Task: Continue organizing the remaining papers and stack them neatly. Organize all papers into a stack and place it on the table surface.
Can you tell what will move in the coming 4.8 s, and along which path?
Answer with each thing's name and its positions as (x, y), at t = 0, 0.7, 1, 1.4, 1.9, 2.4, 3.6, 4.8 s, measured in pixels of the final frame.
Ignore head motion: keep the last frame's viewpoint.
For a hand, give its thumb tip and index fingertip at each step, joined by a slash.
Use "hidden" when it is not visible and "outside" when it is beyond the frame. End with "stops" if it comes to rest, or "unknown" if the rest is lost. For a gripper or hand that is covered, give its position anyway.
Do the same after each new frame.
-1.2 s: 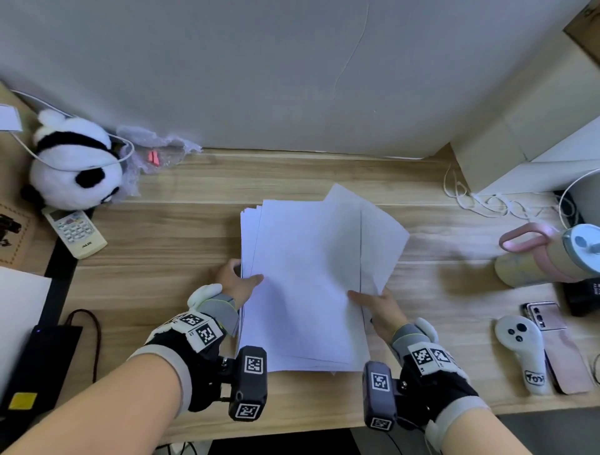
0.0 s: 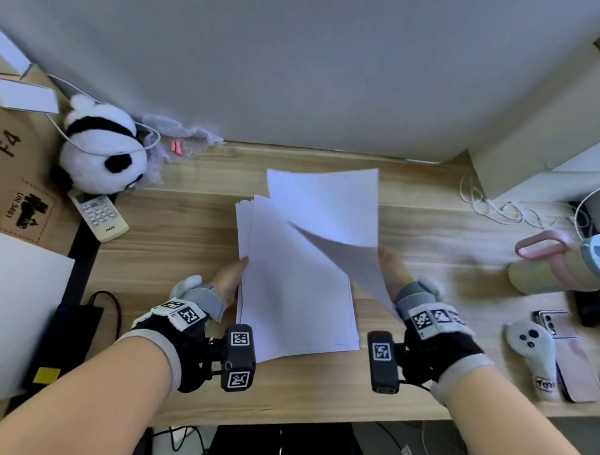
stack of white papers: (302, 267) (294, 274) (300, 251) (331, 172) (342, 213) (345, 214) (344, 201) (339, 202)
left hand: (251, 260)/(258, 268) (267, 273)/(257, 266) (270, 256)/(266, 246) (296, 201)/(289, 193) (307, 208)/(295, 203) (306, 179)/(297, 187) (289, 116)/(267, 167) (301, 210)/(297, 213)
right hand: (365, 248)/(365, 249) (337, 258)/(339, 263) (339, 249)/(347, 256) (373, 210)/(368, 204) (406, 195)/(392, 190) (434, 165)/(425, 192) (440, 145)/(437, 190) (464, 124)/(441, 164)

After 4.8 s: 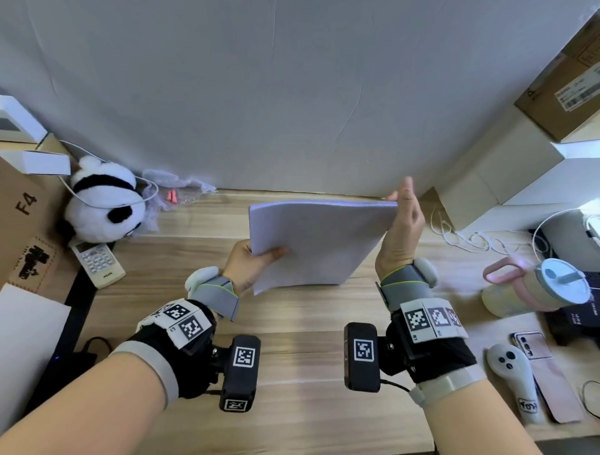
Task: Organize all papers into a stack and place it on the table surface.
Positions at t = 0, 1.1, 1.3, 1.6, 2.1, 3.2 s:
stack of white papers: (317, 242) (315, 244) (317, 248) (317, 243) (315, 243) (302, 291)
left hand: (285, 250)/(281, 253) (281, 260)/(276, 260) (281, 265)/(278, 261) (282, 265)/(277, 255) (275, 269)/(273, 262) (257, 294)/(253, 284)
right hand: (408, 177)/(395, 209) (367, 208)/(365, 215) (342, 256)/(348, 246) (348, 257)/(350, 245) (351, 259)/(346, 253) (345, 287)/(338, 280)

